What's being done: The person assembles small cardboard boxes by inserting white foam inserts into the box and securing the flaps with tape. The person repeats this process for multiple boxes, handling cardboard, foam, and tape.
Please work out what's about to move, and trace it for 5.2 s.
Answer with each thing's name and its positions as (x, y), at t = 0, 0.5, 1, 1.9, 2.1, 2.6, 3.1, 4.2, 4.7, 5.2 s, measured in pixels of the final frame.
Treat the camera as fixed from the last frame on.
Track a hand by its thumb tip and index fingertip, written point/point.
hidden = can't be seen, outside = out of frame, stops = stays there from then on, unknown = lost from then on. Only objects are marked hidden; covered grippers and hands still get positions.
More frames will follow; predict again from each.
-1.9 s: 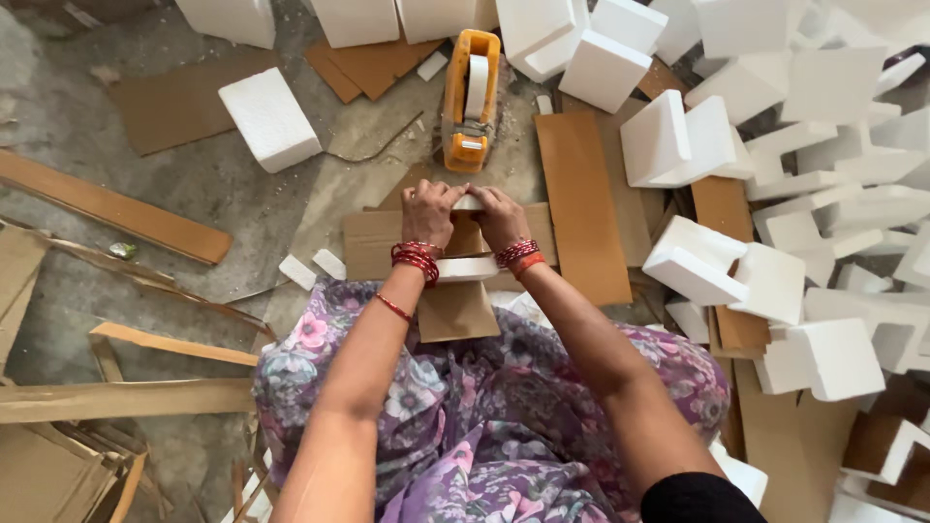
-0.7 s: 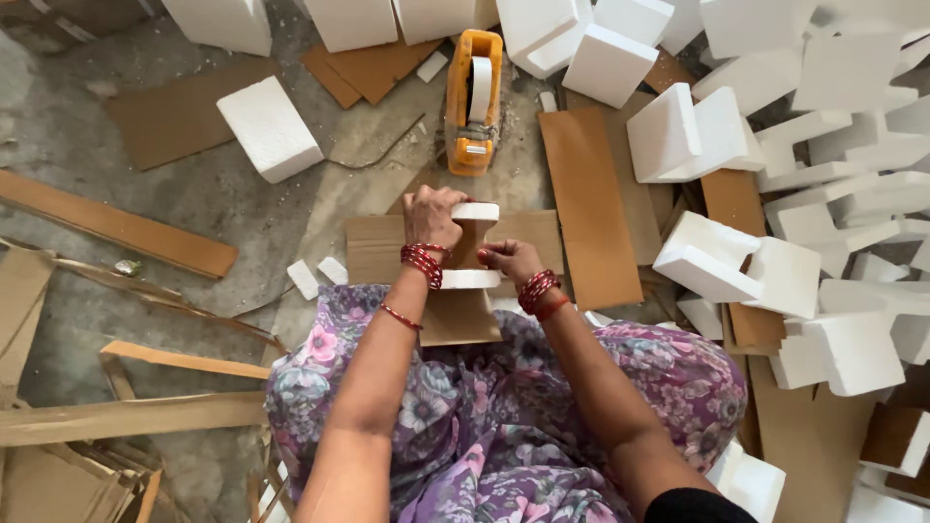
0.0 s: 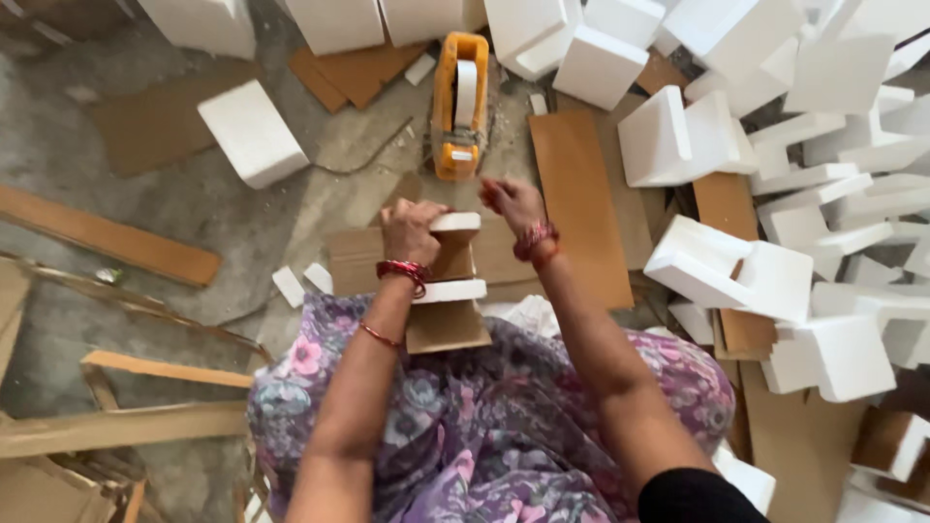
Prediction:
cardboard box with white foam insert: (448, 270) (448, 268) (448, 269) (452, 270) (443, 265) (475, 262) (479, 272) stops
left hand: (428, 222)/(450, 208) (430, 223)/(449, 208) (427, 224)/(441, 213) (427, 228)/(445, 214) (402, 221)/(416, 204) (463, 225)/(462, 197) (449, 223)/(465, 200) (456, 234)/(460, 214) (460, 235)/(458, 216) (459, 223)/(447, 207)
right hand: (489, 181)/(482, 183) (457, 156)/(458, 163) (460, 223)/(465, 208) (466, 240)/(479, 221) (495, 226)/(496, 210) (462, 123)/(465, 133) (471, 238)/(469, 247) (475, 178)/(478, 180) (466, 165)/(463, 170) (477, 198)/(481, 199)

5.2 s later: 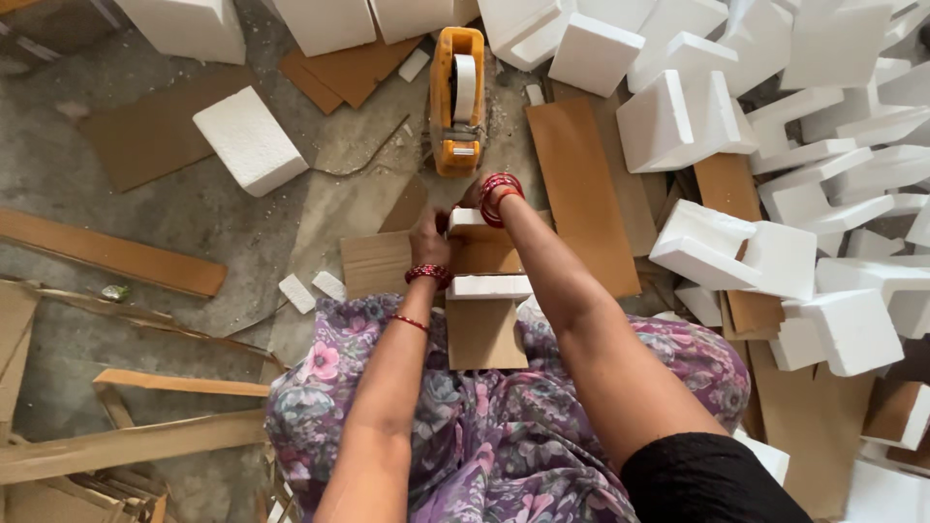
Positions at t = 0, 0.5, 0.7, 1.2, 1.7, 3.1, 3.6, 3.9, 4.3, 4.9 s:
cardboard box with white foam insert: (485, 276) (487, 280) (490, 280) (469, 265) (489, 249) (444, 247) (450, 249) stops
left hand: (463, 228)/(450, 212) (470, 242)/(460, 215) (467, 252)/(456, 225) (442, 236)/(423, 237) (469, 236)/(434, 199) (420, 211)/(446, 193) (432, 219)/(458, 198) (433, 218)/(458, 197) (435, 224)/(461, 203) (425, 226)/(457, 205)
right hand: (478, 200)/(482, 200) (475, 202)/(477, 200) (469, 206)/(462, 204) (513, 222)/(518, 211) (521, 226)/(528, 222) (484, 155)/(481, 143) (479, 158)/(483, 164) (486, 244)/(484, 247) (476, 253)/(476, 251) (473, 228)/(482, 215)

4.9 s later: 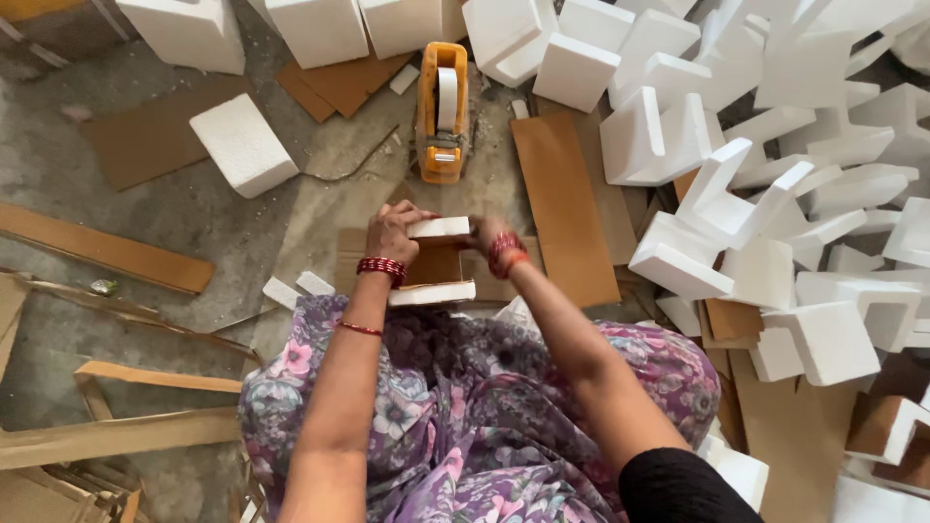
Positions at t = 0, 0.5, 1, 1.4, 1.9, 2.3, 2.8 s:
cardboard box with white foam insert: (433, 261) (430, 260) (431, 257) (436, 266) (432, 268) (459, 256) (475, 248)
left hand: (404, 235)/(435, 215) (405, 234)/(434, 213) (406, 232)/(438, 215) (412, 237)/(437, 222) (405, 242)/(424, 222) (432, 224)/(440, 203) (457, 226)/(458, 200)
right hand: (456, 238)/(465, 225) (443, 158)/(443, 167) (460, 230)/(464, 221) (457, 236)/(458, 193) (443, 249)/(454, 214) (482, 151)/(480, 144) (468, 171)/(468, 181)

